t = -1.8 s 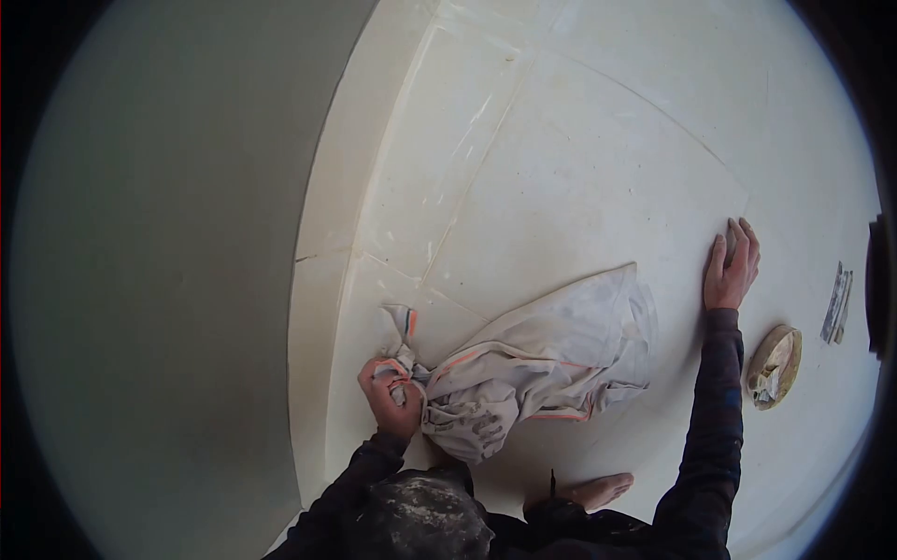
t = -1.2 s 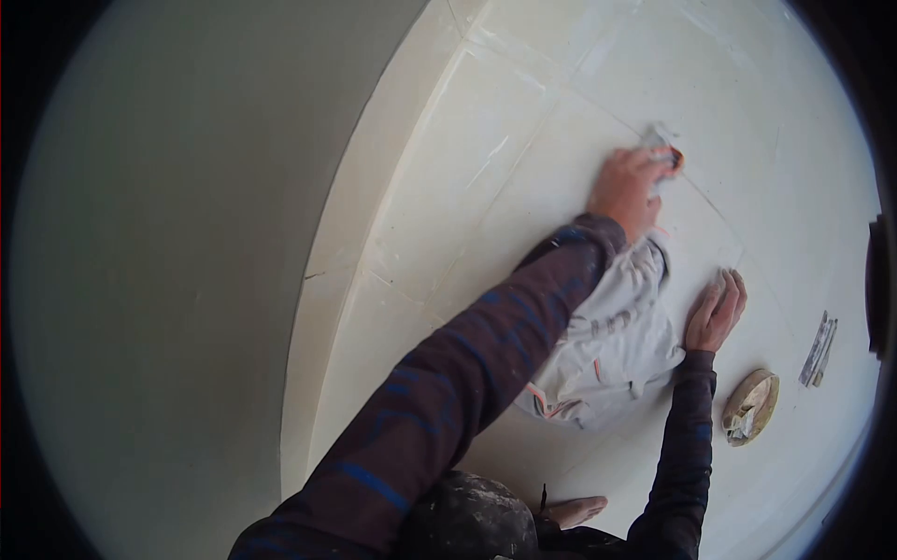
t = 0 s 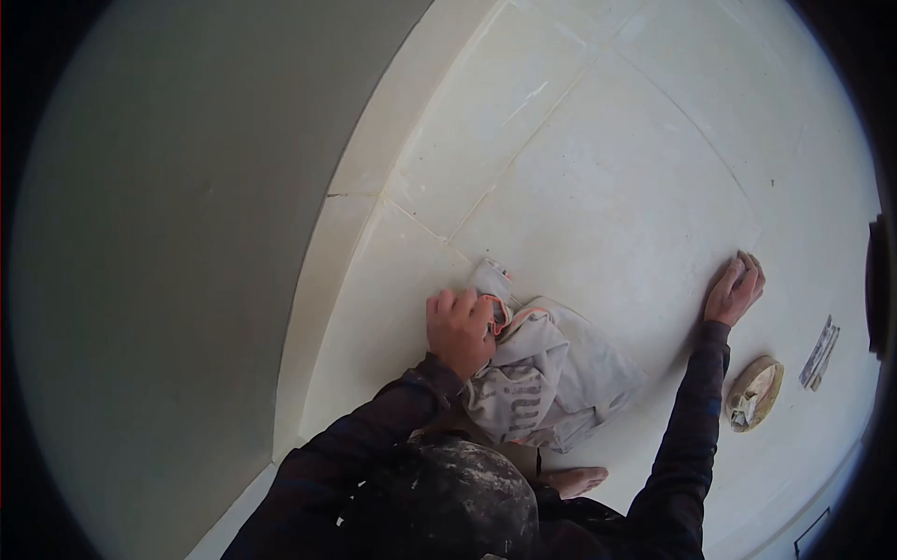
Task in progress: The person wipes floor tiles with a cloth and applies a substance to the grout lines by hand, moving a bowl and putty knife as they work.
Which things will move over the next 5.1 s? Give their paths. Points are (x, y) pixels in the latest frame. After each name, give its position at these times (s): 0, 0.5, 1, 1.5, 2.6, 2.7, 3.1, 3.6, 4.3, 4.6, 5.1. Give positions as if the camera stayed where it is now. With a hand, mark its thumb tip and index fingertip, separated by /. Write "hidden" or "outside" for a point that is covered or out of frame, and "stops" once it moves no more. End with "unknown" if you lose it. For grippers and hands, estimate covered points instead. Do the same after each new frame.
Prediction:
white jersey rag with orange trim: (540, 367) (526, 359) (535, 353) (541, 366) (504, 374) (498, 368) (489, 286) (529, 299) (521, 302) (522, 295) (543, 275)
small white grouting piece: hidden hidden hidden hidden (332, 307) (297, 340) (322, 343) (317, 341) (318, 338) (342, 306) (365, 297)
left hand: (478, 303)/(477, 291) (462, 258)/(460, 243) (466, 248)/(462, 228) (472, 296)/(470, 274) (343, 334)/(331, 303) (310, 352)/(301, 330) (328, 350)/(324, 336) (325, 349)/(318, 333) (330, 342)/(322, 328) (349, 304)/(344, 299) (366, 293)/(362, 293)
right hand: (737, 258)/(743, 249) (736, 264)/(739, 254) (740, 262)/(741, 252) (741, 263)/(740, 253) (391, 319)/(385, 285) (365, 335)/(353, 312) (470, 126)/(461, 106) (405, 208)/(403, 194) (403, 223)/(397, 209) (394, 208)/(385, 188) (415, 162)/(407, 153)

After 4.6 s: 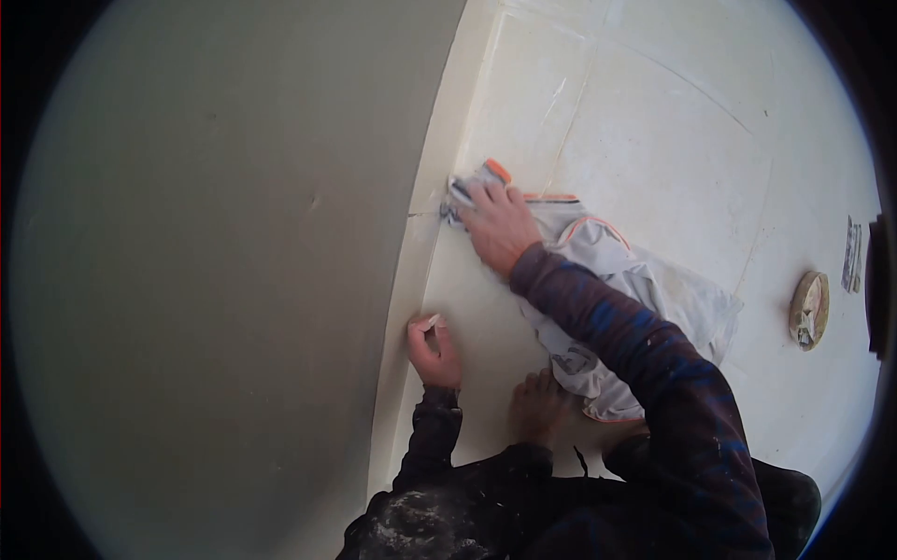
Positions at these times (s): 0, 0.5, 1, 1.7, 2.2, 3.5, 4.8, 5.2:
white jersey rag with orange trim: (603, 266) (615, 244) (556, 247) (610, 232) (598, 217) (577, 289) (552, 250) (551, 265)
small white grouting piece: (430, 322) (451, 309) (454, 310) (450, 313) (456, 313) hidden hidden hidden
left hand: (438, 318)/(432, 315) (452, 304)/(446, 306) (457, 302)/(455, 304) (451, 306)/(451, 305) (461, 305)/(455, 304) (465, 325)/(440, 313) (473, 329)/(459, 327) (461, 329)/(456, 327)
right hand: (469, 214)/(456, 197) (480, 168)/(469, 162) (510, 68)/(508, 46) (489, 154)/(480, 132) (470, 148)/(464, 135) (428, 227)/(437, 214) (452, 225)/(453, 200) (426, 249)/(428, 234)

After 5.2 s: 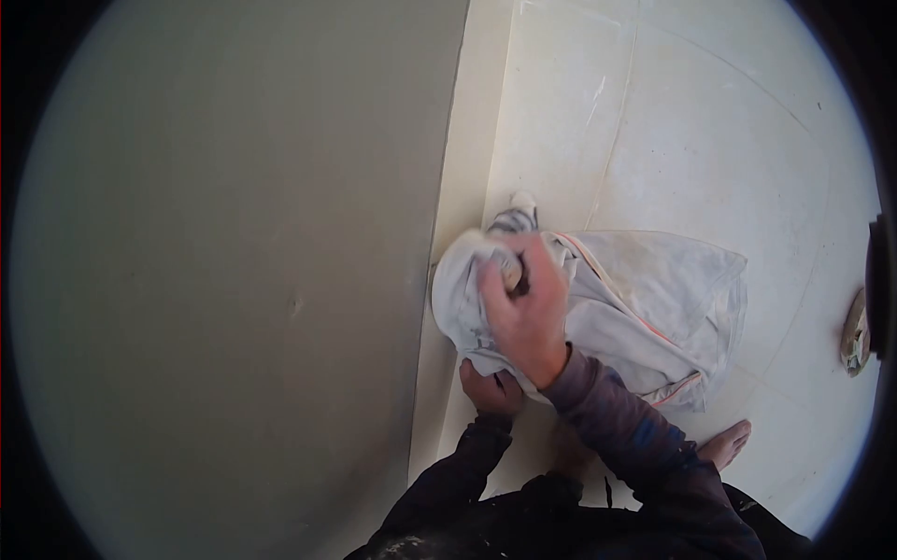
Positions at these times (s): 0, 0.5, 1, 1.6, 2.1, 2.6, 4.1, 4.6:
white jersey rag with orange trim: (610, 301) (602, 301) (552, 270) (564, 305) (569, 284) (565, 301) (509, 408) (582, 270)
small white grouting piece: hidden hidden (470, 405) (481, 442) (483, 417) (493, 437) hidden (468, 459)
left hand: (505, 355)/(500, 352) (513, 358)/(508, 355) (470, 402)/(471, 398) (484, 419)/(484, 419) (485, 414)/(485, 411) (491, 433)/(493, 435) (504, 460)/(500, 459) (544, 402)/(537, 400)
right hand: (465, 281)/(466, 263) (492, 350)/(477, 322) (512, 168)/(515, 135) (500, 321)/(480, 303) (496, 306)/(477, 287) (518, 332)/(503, 319) (458, 467)/(451, 462) (510, 282)/(491, 258)

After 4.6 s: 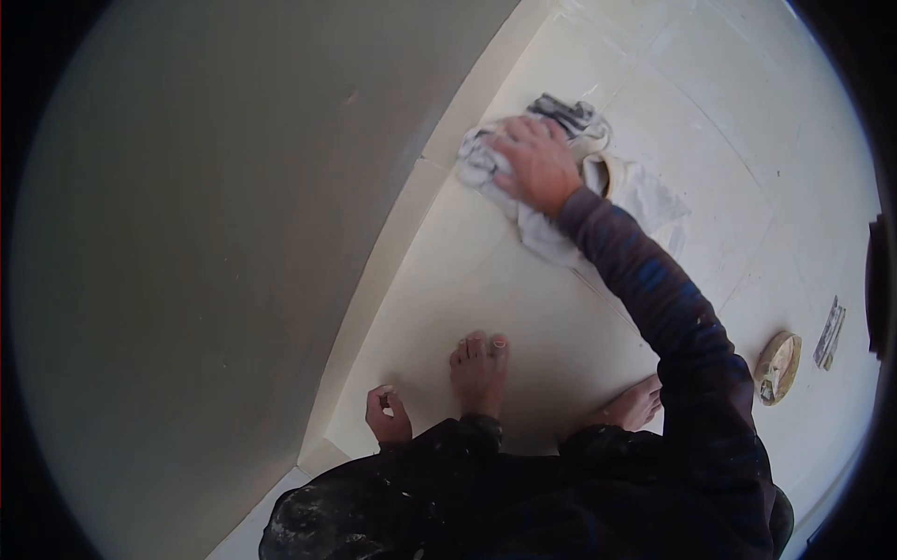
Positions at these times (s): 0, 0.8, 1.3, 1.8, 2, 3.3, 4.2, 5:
white jersey rag with orange trim: (589, 175) (531, 275) (514, 325) (504, 338) (525, 323) (563, 371) (510, 290) (611, 220)
small white grouting piece: (387, 400) (393, 384) (384, 372) hidden hidden hidden (352, 427) (388, 388)
left hand: (495, 339)/(486, 336) (396, 383)/(395, 376) (391, 368)/(390, 364) (392, 365)/(390, 359) (385, 364)/(380, 355) (457, 332)/(435, 303) (360, 428)/(353, 420) (391, 381)/(382, 372)
right hand: (501, 170)/(490, 135) (435, 231)/(437, 213) (409, 296)/(413, 278) (400, 321)/(404, 308) (447, 281)/(453, 265) (656, 417)/(659, 412) (437, 324)/(412, 301) (556, 148)/(550, 131)

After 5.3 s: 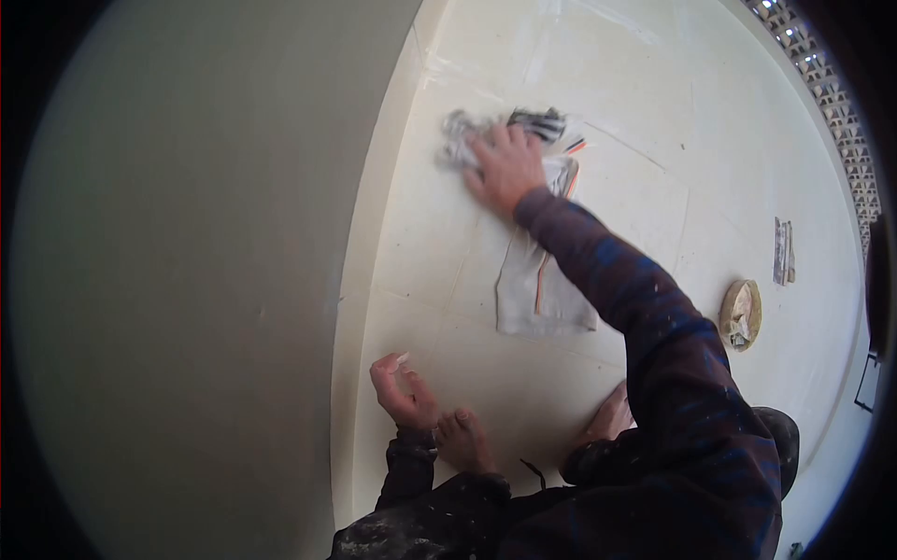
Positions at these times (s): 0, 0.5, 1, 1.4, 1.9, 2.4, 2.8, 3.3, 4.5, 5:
white jersey rag with orange trim: (540, 224) (560, 119) (571, 57) (592, 200) (640, 57) (629, 180) (634, 157) (673, 183) (715, 149) (745, 426)
small white grouting piece: (401, 360) hidden hidden hidden hidden hidden hidden hidden (620, 84) (610, 89)
left hand: (408, 364)/(401, 352) (493, 276)/(470, 234) (453, 261)/(444, 222) (450, 259)/(441, 221) (454, 257)/(446, 225) (451, 266)/(446, 238) (448, 261)/(440, 224) (474, 255)/(462, 230) (620, 99)/(628, 84) (610, 99)/(616, 84)
right hand: (477, 164)/(471, 133) (567, 37)/(572, 20) (531, 68)/(529, 44) (573, 269)/(569, 216) (649, 32)/(648, 36) (599, 194)/(608, 161) (613, 158)/(623, 133) (672, 209)/(670, 171) (721, 135)/(729, 139) (756, 417)/(745, 411)

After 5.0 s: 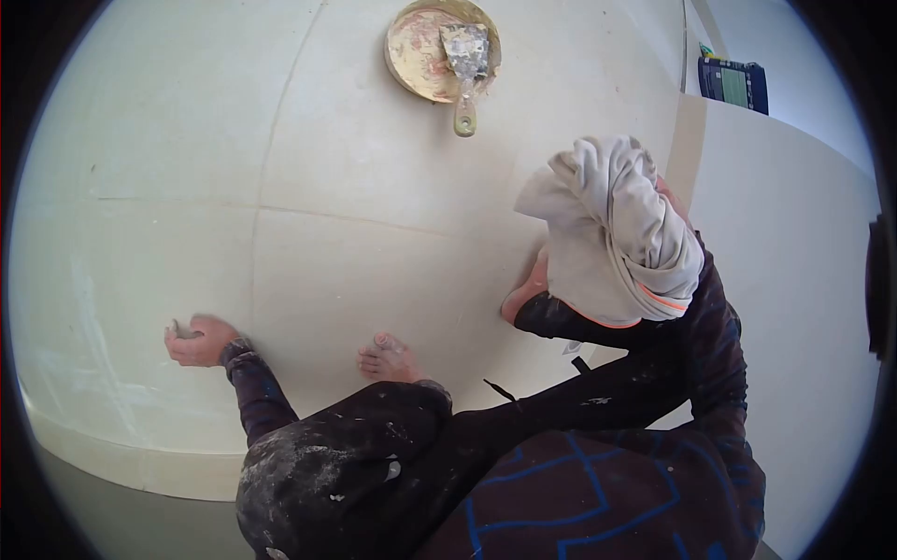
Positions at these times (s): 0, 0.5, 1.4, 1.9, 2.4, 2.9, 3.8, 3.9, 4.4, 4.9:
white jersey rag with orange trim: (617, 231) (561, 252) (613, 259) (631, 194) (626, 232) (600, 270) (589, 244) (599, 250) (616, 193) (570, 198)
small white grouting piece: (179, 329) (178, 330) hidden hidden hidden hidden hidden hidden hidden (368, 248)
left hand: (188, 322)/(169, 323) (185, 324)/(170, 323) (254, 333)/(236, 329) (251, 314)/(235, 308) (500, 271)/(508, 274) (559, 291)/(556, 282) (545, 276)/(549, 275) (550, 270)/(556, 273) (537, 273)/(544, 275) (374, 246)/(352, 230)
right hand: (620, 202)/(599, 187) (548, 244)/(577, 246) (608, 272)/(614, 253) (625, 182)/(633, 175) (621, 211)/(629, 205) (589, 277)/(600, 264) (591, 245)/(596, 236) (605, 263)/(610, 258) (637, 180)/(655, 175) (566, 213)/(579, 176)

